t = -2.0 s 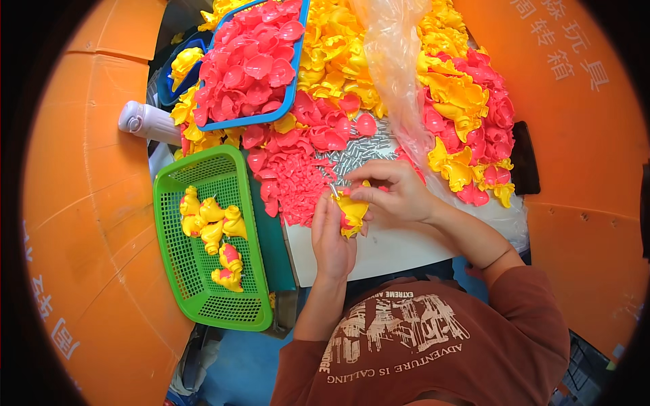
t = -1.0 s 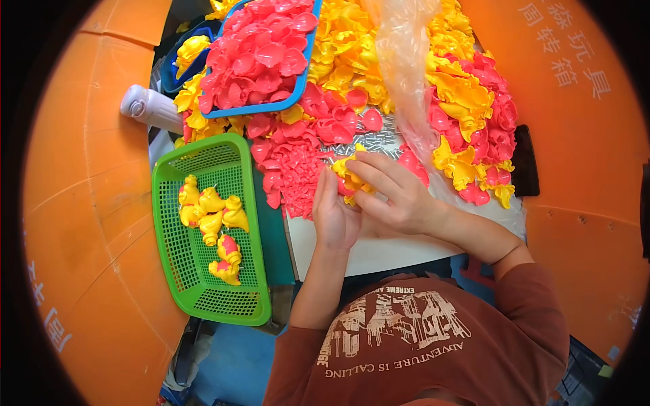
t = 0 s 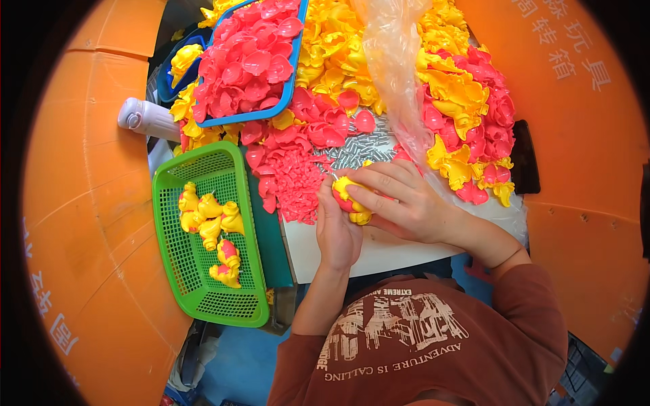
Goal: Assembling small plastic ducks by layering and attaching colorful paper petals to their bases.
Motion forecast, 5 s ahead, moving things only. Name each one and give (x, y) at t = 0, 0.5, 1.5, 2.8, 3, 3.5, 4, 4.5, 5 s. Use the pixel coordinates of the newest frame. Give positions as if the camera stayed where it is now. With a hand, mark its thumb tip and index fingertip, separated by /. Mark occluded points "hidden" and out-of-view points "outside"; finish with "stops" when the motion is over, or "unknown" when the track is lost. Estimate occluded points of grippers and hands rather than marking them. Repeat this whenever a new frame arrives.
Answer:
yellow toy body with red belly and pin: (349, 201) (348, 206) (359, 202) (350, 191) (346, 190) (340, 182) (341, 179) (359, 178) (353, 199)
yellow plastic toy half-shell: (357, 193) (357, 197) (356, 191) (354, 181) (351, 182) (343, 181) (344, 176) (363, 175) (352, 198)
left hand: (316, 192)/(342, 167) (310, 195)/(344, 170) (356, 220)/(348, 180) (341, 198)/(336, 170) (344, 200)/(335, 173) (342, 190)/(334, 166) (332, 184)/(334, 169) (384, 202)/(339, 167) (351, 206)/(341, 181)
right hand: (370, 217)/(354, 191) (372, 222)/(352, 199) (377, 192)/(357, 178) (364, 207)/(342, 158) (361, 211)/(341, 160) (349, 213)/(336, 148) (353, 191)/(334, 151) (362, 130)/(352, 149) (350, 164)/(351, 181)

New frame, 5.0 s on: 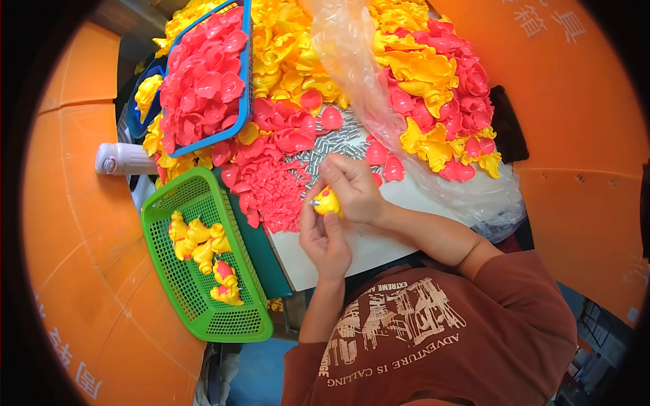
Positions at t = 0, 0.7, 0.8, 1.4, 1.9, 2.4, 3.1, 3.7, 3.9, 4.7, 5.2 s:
yellow toy body with red belly and pin: (327, 203) (206, 240) (211, 232) stops
yellow plastic toy half-shell: (330, 200) (208, 234) hidden hidden hidden hidden hidden hidden hidden hidden hidden
yellow plastic toy half-shell: (436, 148) (435, 148) (435, 148) (288, 200) (313, 202) (331, 207) (323, 208) (290, 220) (295, 229) (307, 207) (320, 212)
small metal pin: hidden hidden hidden hidden (308, 187) (313, 194) (288, 207) (272, 215) (276, 224) (295, 192) (305, 195)
left hand: (329, 208)/(317, 184) (211, 232)/(183, 235) (232, 218)/(197, 220) (288, 201)/(285, 190) (313, 198)/(311, 185) (327, 200)/(328, 188) (322, 201)/(321, 189) (291, 219)/(287, 208) (295, 227)/(291, 218) (313, 195)/(308, 186) (325, 197)/(323, 190)
right hand: (321, 166)/(327, 183) (427, 142)/(423, 119) (438, 134)/(435, 122) (333, 179)/(339, 166) (314, 191)/(312, 186) (321, 190)/(320, 185) (307, 193)/(311, 191) (364, 180)/(361, 173) (329, 172)/(324, 165) (321, 187)/(310, 179) (328, 199)/(316, 188)

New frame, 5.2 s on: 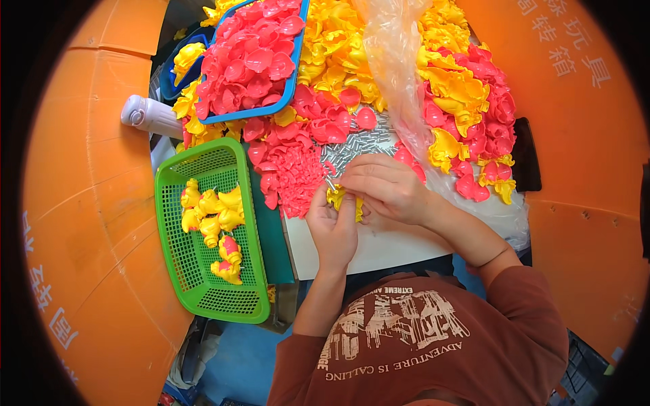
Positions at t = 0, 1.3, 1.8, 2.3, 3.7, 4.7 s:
yellow plastic toy half-shell: (344, 202) (331, 184) (331, 173) (346, 181) (355, 178) (339, 187)
small metal pin: (330, 185) (309, 178) (302, 179) (326, 173) (334, 174) (317, 178)
red petal-shaped plastic piece: hidden (352, 154) (360, 177) (353, 177) (349, 194) (332, 198)
left hand: (350, 190)/(349, 183) (325, 180)/(328, 171) (327, 177)/(329, 162) (318, 181)/(340, 160) (327, 180)/(353, 158) (316, 187)/(331, 169)
right hand: (353, 191)/(345, 178) (366, 162)/(363, 157) (369, 191)/(365, 184) (365, 187)/(364, 182) (361, 202)/(364, 195) (361, 87)/(360, 80)

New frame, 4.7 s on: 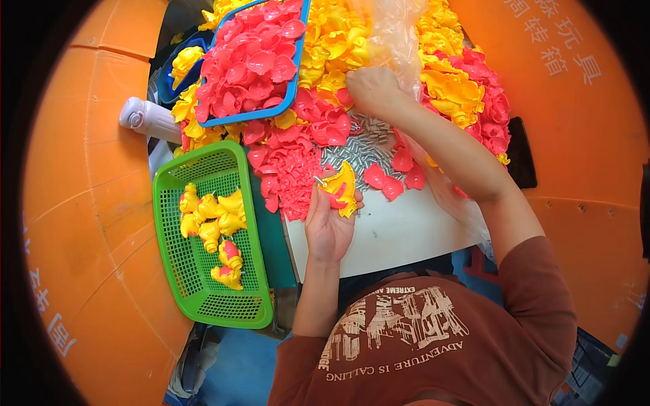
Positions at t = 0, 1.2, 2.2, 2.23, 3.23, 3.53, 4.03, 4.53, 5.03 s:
yellow plastic toy half-shell: (340, 189) (347, 195) (360, 211) (363, 212) (350, 189) (341, 187) (353, 207) (358, 212) (358, 214)
small metal pin: (319, 181) (333, 181) (346, 190) (349, 191) (334, 173) (322, 178) (336, 179) stops
red petal-shaped plastic piece: (334, 200) (344, 203) (353, 213) (356, 214) (339, 193) (330, 194) (342, 204) (352, 209) hidden
yellow plastic toy half-shell: hidden (382, 144) (382, 144) (382, 144) (378, 187) (365, 178) (365, 197) (370, 210) (368, 212)
left hand: (318, 190)/(332, 172) (320, 188)/(347, 173) (332, 193)/(362, 184) (334, 195)/(364, 186) (355, 181)/(350, 164) (352, 178)/(342, 163) (312, 185)/(357, 172) (315, 190)/(353, 171) (323, 194)/(355, 177)
right hand: (359, 91)/(358, 84) (361, 194)/(358, 186) (373, 197)/(370, 185) (374, 199)/(370, 187) (375, 177)/(364, 174) (369, 203)/(366, 164) (381, 222)/(350, 184) (388, 222)/(362, 196) (380, 222)/(356, 195)

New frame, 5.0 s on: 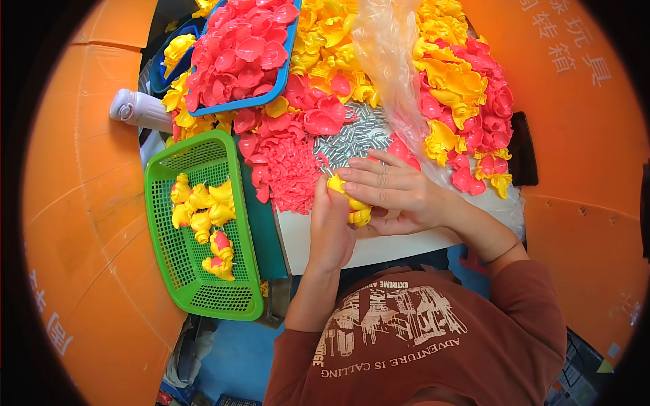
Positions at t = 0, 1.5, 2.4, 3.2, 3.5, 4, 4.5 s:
yellow plastic toy half-shell: (350, 205) (363, 189) (213, 208) stops
small metal pin: (330, 174) (348, 186) hidden hidden hidden hidden hidden
yellow plastic toy half-shell: (360, 205) (364, 178) hidden hidden hidden hidden hidden
yellow plastic toy half-shell: (443, 142) (443, 142) (445, 139) (331, 176) (337, 179) (349, 184) (352, 190)
left hand: (312, 186)/(347, 168) (373, 199)/(353, 169) (305, 173)/(277, 151) (327, 175)/(326, 168) (339, 173)/(341, 166) (352, 177)/(355, 167) (351, 184)/(354, 175)
right hand: (373, 215)/(346, 187) (380, 169)/(369, 165) (453, 133)/(454, 122) (369, 149)/(371, 144) (347, 166)/(335, 159) (353, 170)/(344, 157) (343, 168)/(334, 158)

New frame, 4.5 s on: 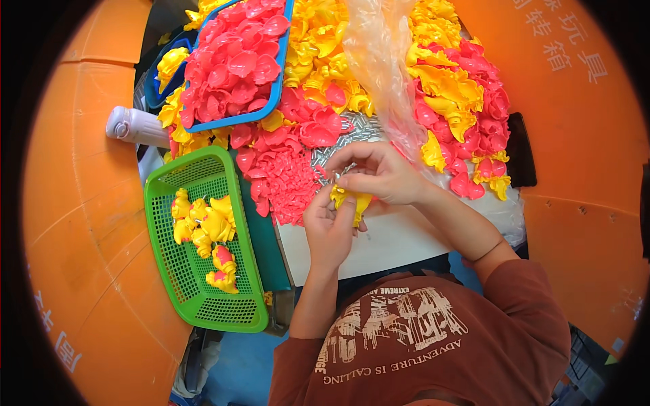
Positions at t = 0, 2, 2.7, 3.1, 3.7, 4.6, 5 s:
yellow plastic toy half-shell: (351, 202) (335, 178) (331, 183) (317, 196) (286, 202) (328, 213) (327, 217)
small metal pin: (334, 181) (318, 183) (312, 187) (293, 190) (264, 199) (309, 191) (308, 194)
red petal-shaped plastic piece: hidden (337, 196) (332, 205) (313, 211) (283, 216) (325, 217) (322, 219)
left hand: (351, 195)/(353, 186) (306, 188)/(331, 161) (312, 194)/(329, 172) (293, 197)/(313, 177) (264, 210)/(279, 188) (309, 203)/(322, 186) (305, 205)/(318, 188)
right hand: (341, 181)/(332, 171) (350, 201)/(346, 196) (348, 199)/(344, 188) (363, 117)/(361, 109) (342, 141)/(340, 136) (328, 200)/(323, 192) (328, 203)/(321, 195)

